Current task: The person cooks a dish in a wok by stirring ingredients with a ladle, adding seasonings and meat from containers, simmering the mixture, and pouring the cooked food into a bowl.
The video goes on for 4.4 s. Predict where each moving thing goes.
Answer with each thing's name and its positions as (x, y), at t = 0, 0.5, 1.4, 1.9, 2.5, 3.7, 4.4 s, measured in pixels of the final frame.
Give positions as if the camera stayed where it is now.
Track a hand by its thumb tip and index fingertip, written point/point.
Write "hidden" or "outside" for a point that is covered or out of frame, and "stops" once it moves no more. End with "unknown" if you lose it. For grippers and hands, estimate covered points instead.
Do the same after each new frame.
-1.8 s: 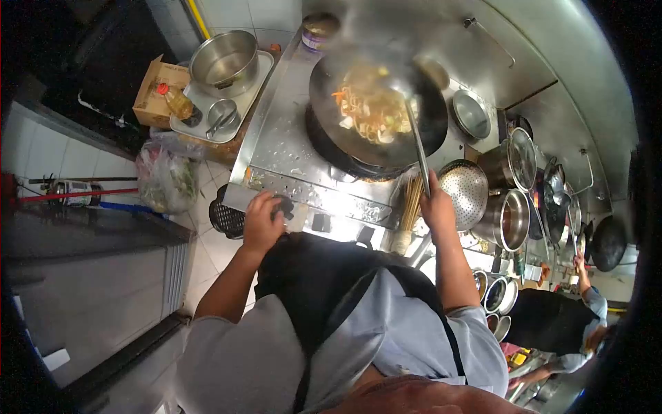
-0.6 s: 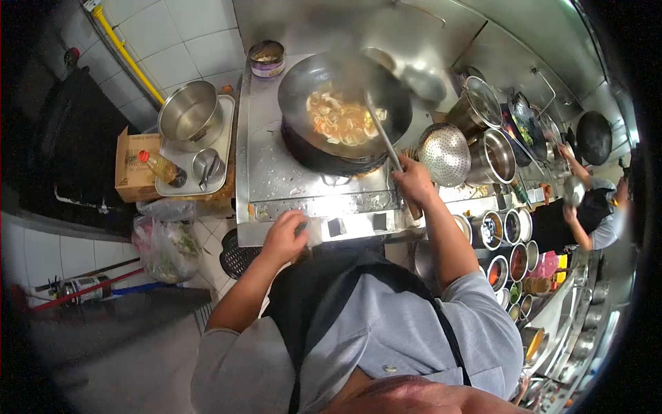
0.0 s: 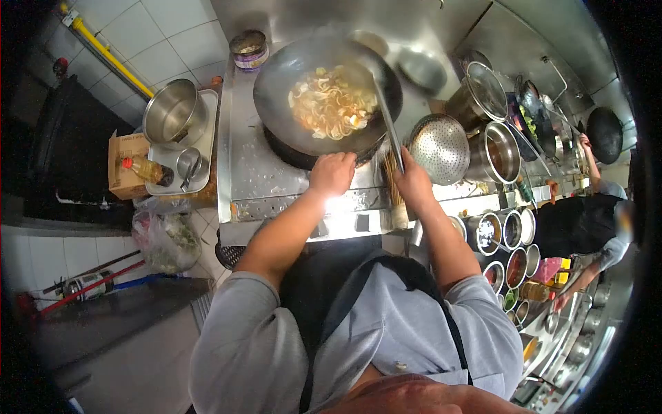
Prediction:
long steel ladle with wooden handle: (388, 124) (382, 134) (409, 160) (441, 96) (463, 118) (460, 301) (487, 190)
steel bowl with white contents: (457, 230) (457, 230) (457, 230) (457, 230) (457, 230) (452, 249) (456, 235)
left hand: (355, 167)/(353, 159) (350, 180)/(354, 166) (258, 237)/(260, 229) (244, 264)/(241, 257) (261, 245)/(259, 238) (432, 270)/(424, 247) (444, 245)/(436, 242)
right hand: (401, 173)/(406, 151) (388, 190)/(392, 166) (387, 202)/(392, 194) (438, 113)/(440, 114) (471, 138)/(465, 138) (423, 343)/(445, 331) (488, 241)/(483, 225)

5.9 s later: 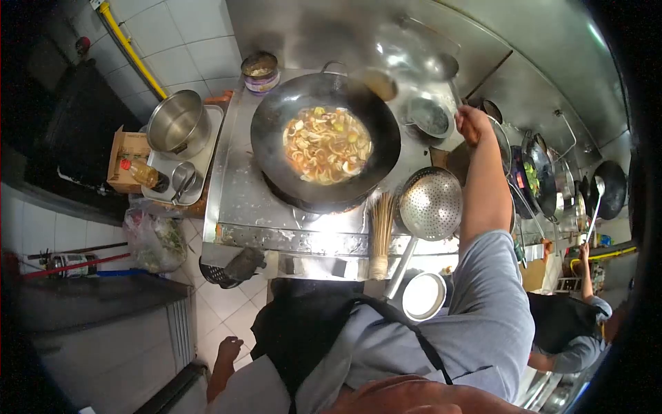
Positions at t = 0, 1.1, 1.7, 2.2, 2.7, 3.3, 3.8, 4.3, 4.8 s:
long steel ladle with wooden handle: (457, 98) (433, 86) (440, 136) (473, 136) (443, 138) (495, 103) (472, 128) (405, 153) (281, 182)
left hand: (243, 346)/(238, 338) (237, 343)/(234, 341) (238, 359)/(232, 357) (236, 333)/(233, 330) (243, 383)/(237, 378) (232, 337)/(229, 332) (236, 347)/(232, 343) (235, 336)/(231, 330) (220, 304)/(218, 294)
right hand: (459, 109)/(458, 114) (441, 105)/(440, 107) (452, 139)/(453, 143) (474, 163)/(474, 151) (450, 135)/(451, 138) (484, 130)/(488, 127) (464, 177)/(476, 153) (401, 196)/(413, 167) (302, 240)/(309, 206)

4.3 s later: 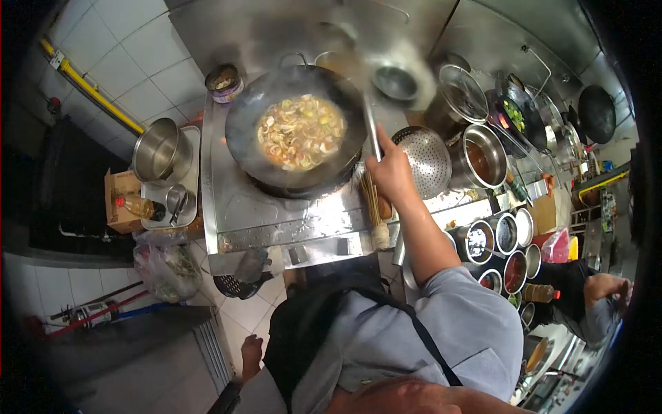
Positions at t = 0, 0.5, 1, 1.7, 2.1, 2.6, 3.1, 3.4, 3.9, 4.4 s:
long steel ladle with wooden handle: (369, 116) (258, 173) (434, 70) (226, 207) (213, 196) stops
bamboo wok brush: (374, 210) (374, 210) (374, 210) (374, 210) (373, 196) (323, 218) (333, 217) (250, 215) (250, 233) (316, 225)
dark grey cloth: (251, 265) (251, 265) (251, 265) (251, 265) (251, 265) (260, 260) (255, 260) (225, 265) stops
left hand: (261, 340)/(256, 335) (236, 309)/(231, 300) (247, 343)/(243, 339) (232, 253)/(243, 249) (219, 227)/(214, 225) (258, 273)/(249, 252) (251, 269)/(240, 257) (234, 273)/(217, 266) (227, 276)/(217, 270) (228, 277)/(217, 266)
right hand: (375, 156)/(380, 126) (289, 221)/(289, 188) (422, 104)/(433, 84) (239, 253)/(241, 232) (369, 228)/(384, 214) (351, 236)/(339, 218) (353, 228)/(341, 216) (264, 230)/(256, 215) (259, 235)/(252, 230) (321, 225)/(319, 223)

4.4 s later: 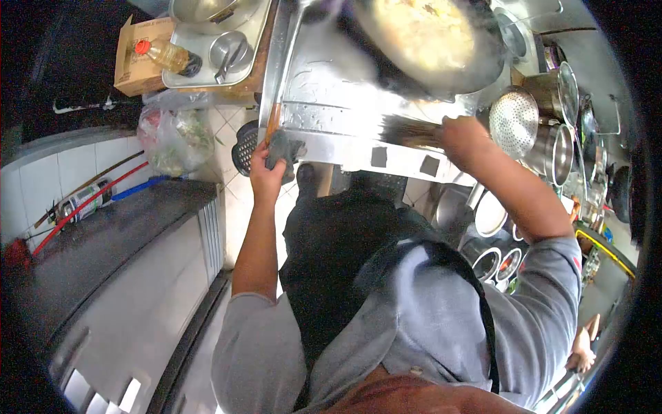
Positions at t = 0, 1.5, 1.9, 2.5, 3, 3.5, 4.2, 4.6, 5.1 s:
long steel ladle with wooden handle: (287, 60) (287, 51) (278, 45) (456, 65) (516, 56) (547, 78) (501, 12) (527, 51) (522, 56)
bamboo wok brush: (419, 132) (478, 137) (467, 137) (463, 142) stops
dark grey cloth: (282, 151) (325, 150) stops
left hand: (281, 161)/(267, 144) (295, 139)/(278, 129) (272, 118)/(260, 113) (356, 201)/(352, 185) (275, 258)/(272, 263) (289, 246)/(286, 247) (297, 253)/(293, 250) (295, 260)/(292, 260) (289, 258)/(284, 261)
right hand: (446, 142)/(440, 137) (489, 181)/(499, 158) (465, 176)/(484, 161) (453, 168)/(451, 154) (524, 72)/(523, 76) (559, 101)/(557, 100) (526, 40)/(521, 37) (541, 64)/(538, 63) (542, 62)/(540, 65)

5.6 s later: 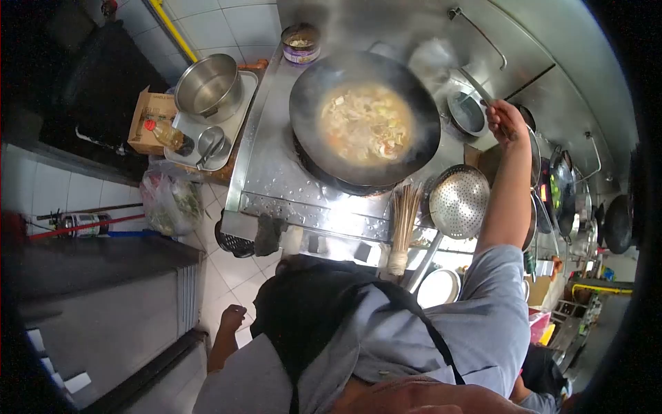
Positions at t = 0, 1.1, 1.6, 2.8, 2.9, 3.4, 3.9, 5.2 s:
long steel ladle with wooden handle: (476, 86) (480, 136) (478, 178) (342, 308) (352, 305) (347, 316) (383, 297) (440, 188)
left hand: (244, 310)/(242, 309) (239, 324)/(239, 327) (233, 303)/(230, 300) (195, 284)/(197, 281) (194, 287)/(197, 286) (203, 289)/(205, 291) (199, 273)/(200, 275) (334, 253)/(338, 246)
right hand: (495, 102)/(495, 109) (492, 145)/(484, 145) (498, 200)/(481, 190) (347, 335)/(334, 317) (353, 337)/(340, 318) (331, 351)/(337, 331) (338, 344)/(364, 330) (485, 236)/(474, 208)

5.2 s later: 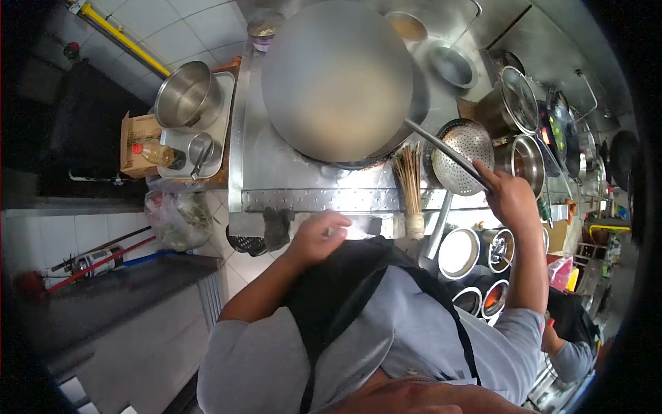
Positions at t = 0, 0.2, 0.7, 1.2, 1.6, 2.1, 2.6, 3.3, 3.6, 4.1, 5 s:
long steel ladle with wooden handle: (440, 146) (434, 148) (408, 149) (415, 139) (429, 145) (386, 132) (407, 152) (431, 140) (430, 149) (436, 130) (473, 87)
left hand: (344, 233)/(346, 225) (319, 235)/(322, 230) (298, 236)/(300, 230) (296, 233)/(298, 228) (313, 228)/(315, 223) (319, 233)/(322, 227) (312, 234)/(315, 229) (60, 266)/(52, 255) (86, 342)/(66, 329) (98, 324)/(63, 300) (272, 339)/(270, 334)
right hand: (495, 189)/(478, 161) (480, 193)/(466, 165) (426, 181)/(421, 152) (417, 158)/(421, 131) (461, 183)/(449, 155) (436, 186)/(425, 158) (418, 191)/(425, 170) (432, 194)/(437, 194) (430, 207)/(434, 203) (439, 185)/(446, 182) (477, 105)/(476, 105)

